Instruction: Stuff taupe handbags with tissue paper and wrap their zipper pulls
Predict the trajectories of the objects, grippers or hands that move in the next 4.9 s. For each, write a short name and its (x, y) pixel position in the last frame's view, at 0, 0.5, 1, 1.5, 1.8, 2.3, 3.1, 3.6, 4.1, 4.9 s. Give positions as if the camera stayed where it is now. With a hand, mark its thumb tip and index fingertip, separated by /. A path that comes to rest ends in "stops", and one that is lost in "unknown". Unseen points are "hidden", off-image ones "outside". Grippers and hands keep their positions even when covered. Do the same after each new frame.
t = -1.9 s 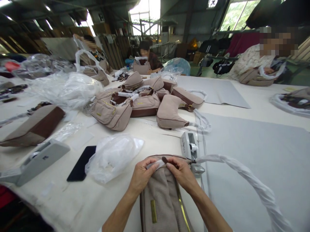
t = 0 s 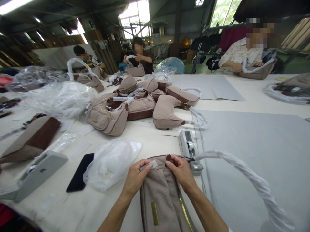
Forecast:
taupe handbag: (164, 201) (164, 201) (164, 200) (163, 199) (164, 195) (163, 192) (161, 194) (160, 193) (155, 194) (154, 184)
small white tissue piece: (149, 166) (153, 162) (155, 163) (163, 164) (161, 162) (161, 161) (160, 164) (159, 163) (152, 161) (149, 160)
left hand: (152, 164)/(154, 166) (153, 161)/(155, 162) (154, 163)/(156, 162) (162, 165)/(166, 163) (163, 165)/(165, 161) (164, 162)/(165, 160) (159, 165)/(162, 162) (161, 158)/(159, 162) (156, 161)/(154, 164) (149, 161)/(149, 163)
right hand: (166, 162)/(165, 157) (164, 164)/(158, 161) (164, 165)/(159, 162) (171, 164)/(167, 151) (168, 165)/(163, 162) (166, 163)/(165, 164) (168, 163)/(164, 160) (164, 159)/(162, 163) (157, 162)/(158, 166) (151, 162)/(153, 166)

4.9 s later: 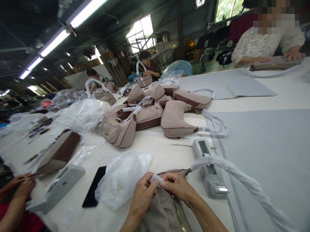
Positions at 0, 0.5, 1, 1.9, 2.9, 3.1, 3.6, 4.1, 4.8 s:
taupe handbag: (164, 211) (158, 215) (159, 216) (162, 218) (166, 228) (165, 229) stops
small white tissue piece: (157, 179) (155, 183) (154, 185) (159, 188) (157, 194) (155, 196) (156, 195) (155, 193) (159, 190)
left hand: (157, 180)/(158, 183) (157, 184)/(157, 186) (154, 186)/(156, 186) (154, 190)/(158, 192) (157, 195)/(159, 199) (155, 196)/(156, 202) (156, 195)/(156, 202) (155, 193)/(156, 199) (158, 193)/(159, 197)
right hand: (159, 182)/(162, 186) (158, 183)/(160, 187) (158, 186)/(157, 189) (167, 184)/(160, 181) (160, 193)/(159, 193) (184, 209)/(176, 197) unknown

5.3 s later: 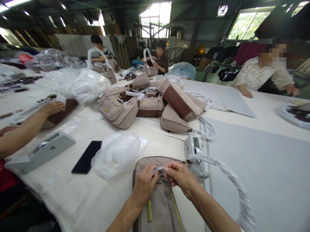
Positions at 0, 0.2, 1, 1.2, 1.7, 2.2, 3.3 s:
taupe handbag: (159, 200) (159, 201) (159, 200) (158, 200) (152, 203) (150, 202) (156, 196)
right hand: (162, 168)/(165, 172) (159, 168)/(162, 169) (160, 170)/(159, 170) (162, 173)/(160, 166) (157, 173)/(161, 165) (158, 175)/(155, 168) (172, 190)/(174, 179)

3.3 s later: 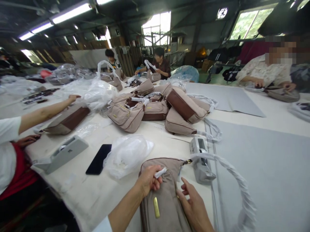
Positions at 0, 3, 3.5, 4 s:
taupe handbag: (165, 198) (138, 97) stops
taupe handbag: (186, 105) (185, 104) (181, 138) (174, 200)
right hand: (179, 190)/(181, 179) (202, 100)/(204, 100) unknown

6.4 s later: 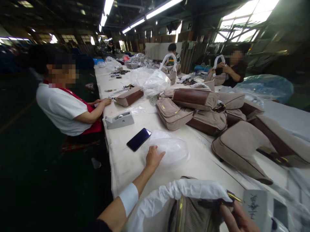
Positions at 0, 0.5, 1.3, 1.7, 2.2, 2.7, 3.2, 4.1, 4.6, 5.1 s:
taupe handbag: (194, 216) outside outside outside outside outside outside outside outside outside
small white tissue piece: hidden (160, 156) (204, 222) (215, 224) (226, 217) (225, 219) (230, 209) (220, 204) (207, 193) (222, 228)
left hand: (162, 153)/(160, 150) (162, 158)/(163, 157) (209, 216)/(211, 217) (221, 219)/(223, 221) (231, 215)/(226, 213) (230, 205)/(223, 208) (233, 205)/(225, 206) (225, 202)/(221, 200) (214, 193)/(208, 194) outside

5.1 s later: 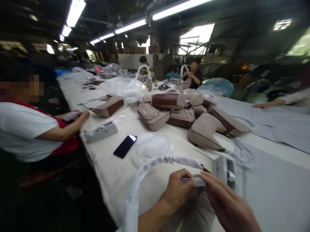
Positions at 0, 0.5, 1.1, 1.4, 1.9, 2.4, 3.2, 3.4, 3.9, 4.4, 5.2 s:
taupe handbag: (191, 211) (196, 217) (204, 219) (203, 220) (203, 218) (202, 223) (209, 221) (208, 220) (208, 220) (202, 221) (196, 216)
small white tissue piece: (194, 182) (192, 182) (193, 181) (194, 185) (197, 187) (202, 192) (209, 193) (208, 193) (206, 194) (207, 194) (213, 195)
strip of clear tape: hidden hidden hidden hidden hidden hidden (241, 194) (248, 201) (243, 216) (231, 202) (212, 197)
left hand: (198, 183)/(197, 185) (197, 183)/(197, 184) (196, 182)/(196, 184) (195, 186)/(195, 187) (196, 185)/(198, 187) (205, 190)/(200, 194) (207, 197)/(203, 200) (208, 197)/(203, 200) (207, 196)/(203, 199) (201, 194)/(205, 199) (209, 198)/(211, 202)

